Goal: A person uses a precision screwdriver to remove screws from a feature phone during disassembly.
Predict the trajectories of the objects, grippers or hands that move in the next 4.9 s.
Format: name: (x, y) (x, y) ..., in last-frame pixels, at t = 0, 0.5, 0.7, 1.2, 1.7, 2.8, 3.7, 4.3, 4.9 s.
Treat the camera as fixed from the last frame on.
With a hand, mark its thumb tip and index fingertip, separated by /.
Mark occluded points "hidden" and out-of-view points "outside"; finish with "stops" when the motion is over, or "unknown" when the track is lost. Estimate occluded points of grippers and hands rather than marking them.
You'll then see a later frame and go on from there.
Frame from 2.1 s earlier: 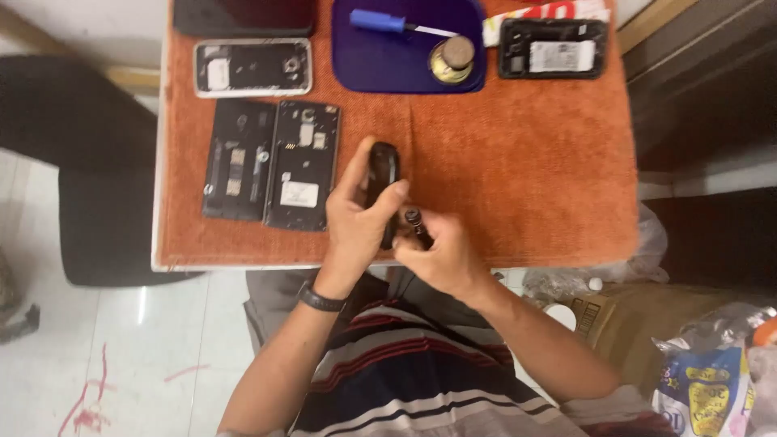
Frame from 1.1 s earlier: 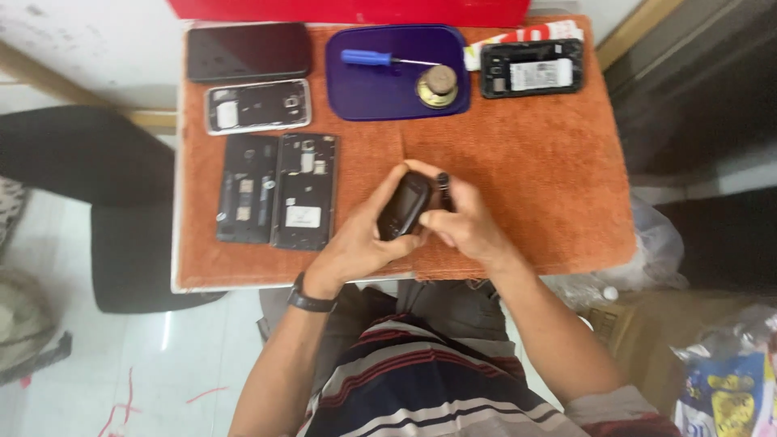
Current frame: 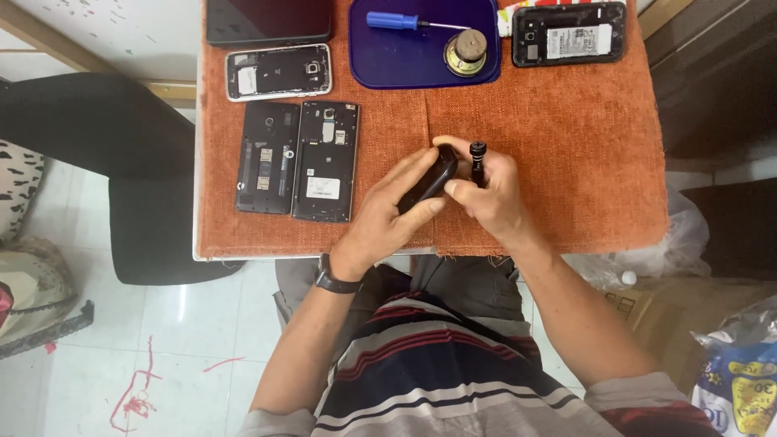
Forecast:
black feature phone: (426, 180) (428, 174) (389, 151) (384, 166) (417, 173) (413, 183) (422, 190) (422, 187) (403, 163)
black precision screwdriver: (478, 166) (486, 156) (489, 152) (599, 116) (614, 137) (524, 147) (470, 170) (472, 170) (448, 193)
black feature phone back cover: hidden (448, 174) (433, 182) (498, 154) stops
black Energizer phone battery: hidden hidden hidden (383, 187) hidden (400, 194) (415, 209) (416, 206) (404, 178)
left hand: (442, 206)/(437, 150) (435, 194)/(432, 146) (394, 162)/(385, 122) (362, 149)/(389, 137) (419, 185)/(405, 156) (418, 208)/(392, 162) (434, 214)/(421, 191) (435, 212)/(422, 187) (412, 184)/(405, 172)
right hand: (453, 187)/(442, 143) (466, 167)/(444, 135) (465, 162)/(451, 134) (569, 111)/(582, 91) (611, 114)/(607, 103) (507, 139)/(500, 147) (444, 171)/(435, 172) (448, 168)/(437, 173) (430, 189)/(430, 155)

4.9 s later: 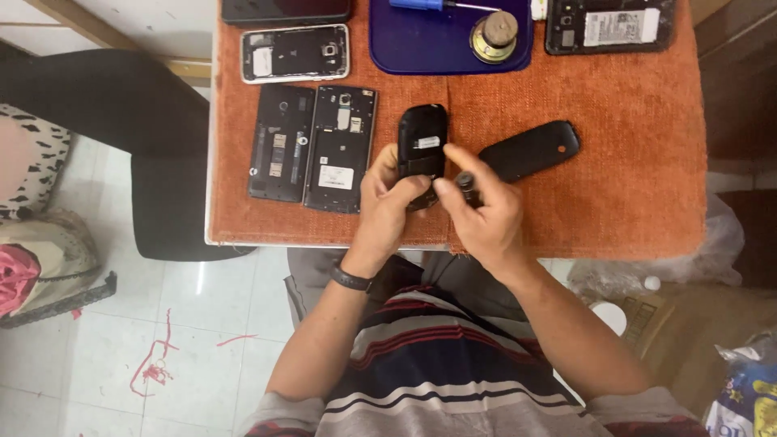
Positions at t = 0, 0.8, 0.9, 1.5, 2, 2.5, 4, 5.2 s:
black feature phone: (421, 154) (416, 159) (419, 158) (408, 153) (407, 155) (404, 164) (431, 189) (428, 191)
black precision screwdriver: (467, 189) (440, 186) (448, 183) (477, 179) (571, 126) (559, 167) (503, 173) (482, 163)
black Energizer phone battery: (421, 170) (415, 177) (420, 177) (438, 168) (527, 149) (545, 139) stops
left hand: (430, 177)/(423, 164) (391, 159)/(410, 130) (393, 158)/(412, 129) (383, 159)/(404, 129) (384, 155)/(409, 129) (377, 157)/(405, 136) (437, 209)/(427, 174) (436, 208)/(419, 171)
right hand: (448, 183)/(451, 147) (417, 184)/(419, 162) (418, 185)/(427, 164) (425, 172)/(442, 157) (556, 127)/(560, 133) (528, 163)/(540, 145) (507, 163)/(509, 156) (455, 154)/(449, 149)

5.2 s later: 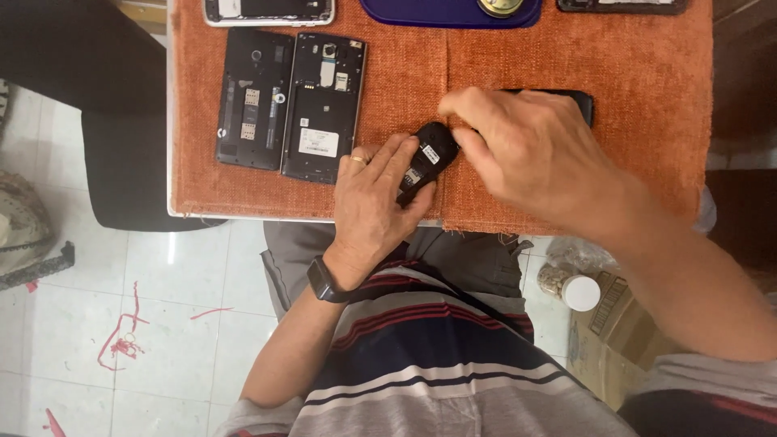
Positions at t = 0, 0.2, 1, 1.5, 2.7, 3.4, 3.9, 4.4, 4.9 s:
left hand: (430, 180)/(413, 139) (431, 181)/(412, 137) (429, 180)/(414, 145) (430, 182)/(412, 146) (431, 182)/(418, 148) (414, 228)/(436, 211) (444, 176)/(431, 138) (442, 174)/(424, 134) (442, 174)/(423, 139)
right hand: (459, 120)/(453, 113) (452, 124)/(470, 117) (466, 126)/(437, 116) (447, 124)/(447, 121) (447, 138)/(451, 102) (475, 127)/(450, 117) (468, 126)/(461, 97) (480, 125)/(445, 76) (456, 124)/(463, 98)

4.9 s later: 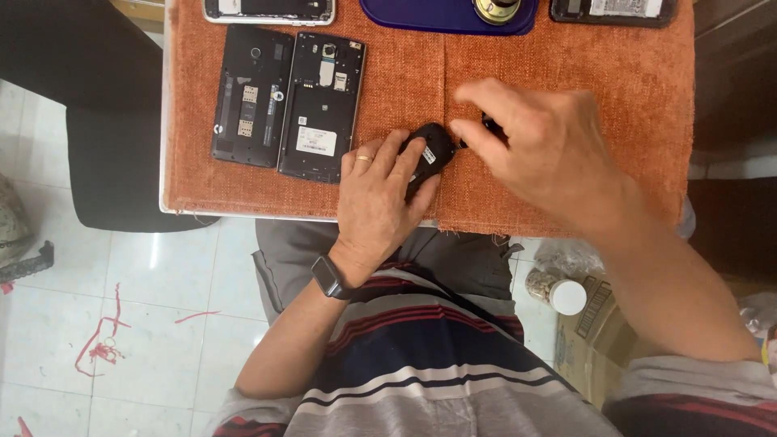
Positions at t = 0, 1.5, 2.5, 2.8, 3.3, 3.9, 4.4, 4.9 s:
black feature phone: (424, 160) (425, 161) (426, 161) (429, 161) (432, 159) (441, 161) stops
black precision screwdriver: (488, 126) (488, 129) (511, 122) outside outside (600, 2) outside outside
left hand: (437, 174)/(419, 139) (437, 176)/(421, 142) (438, 176)/(423, 142) (439, 176)/(424, 144) (440, 174)/(423, 144) (452, 159)/(435, 100) outside outside
right hand: (452, 124)/(460, 98) (478, 119)/(453, 81) (506, 118)/(483, 62) outside outside outside outside outside

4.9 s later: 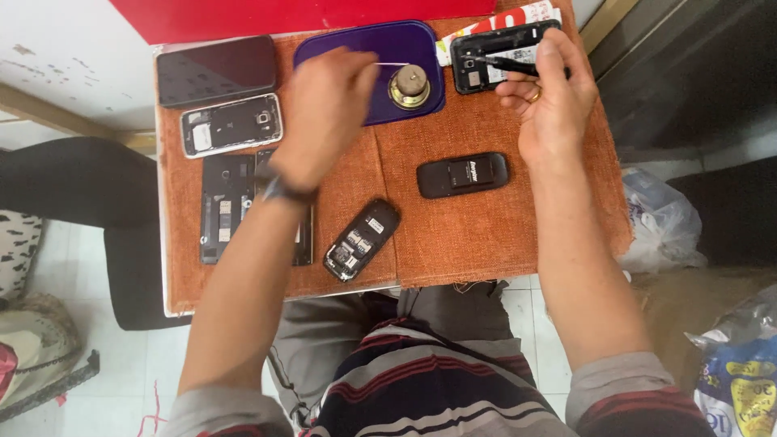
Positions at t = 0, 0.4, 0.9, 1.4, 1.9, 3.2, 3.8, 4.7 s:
black precision screwdriver: (516, 66) (442, 167) (418, 196) (405, 198) (389, 191) hidden hidden hidden
left hand: (369, 66)/(367, 87) (384, 250)/(363, 228) (386, 253)/(364, 234) (387, 254)/(370, 236) stops
right hand: (544, 44)/(546, 32) (444, 138)/(455, 100) (407, 171)/(405, 156) (381, 176)/(380, 171) (372, 183)/(364, 174) (348, 198)/(362, 193) (359, 188)/(335, 180) (363, 196)/(342, 182)

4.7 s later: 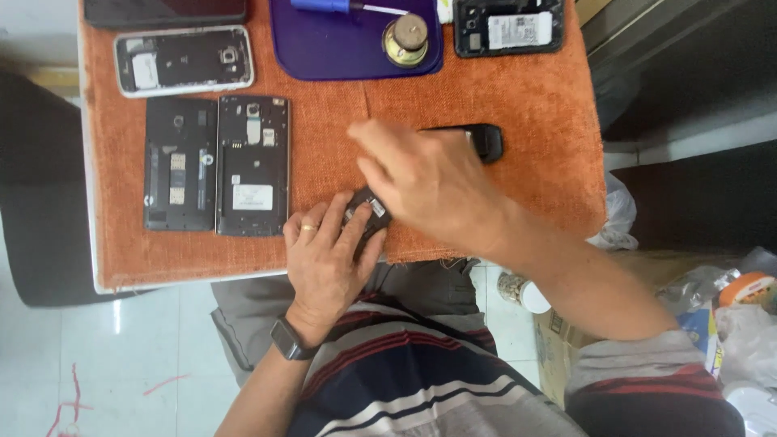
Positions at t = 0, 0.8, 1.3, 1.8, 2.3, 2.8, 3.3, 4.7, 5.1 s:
right hand: (371, 160)/(350, 141) (385, 168)/(344, 138) (382, 166)/(344, 140) (384, 152)/(346, 126) (373, 153)/(346, 126) (375, 154)/(338, 136) (384, 166)/(339, 129) stops

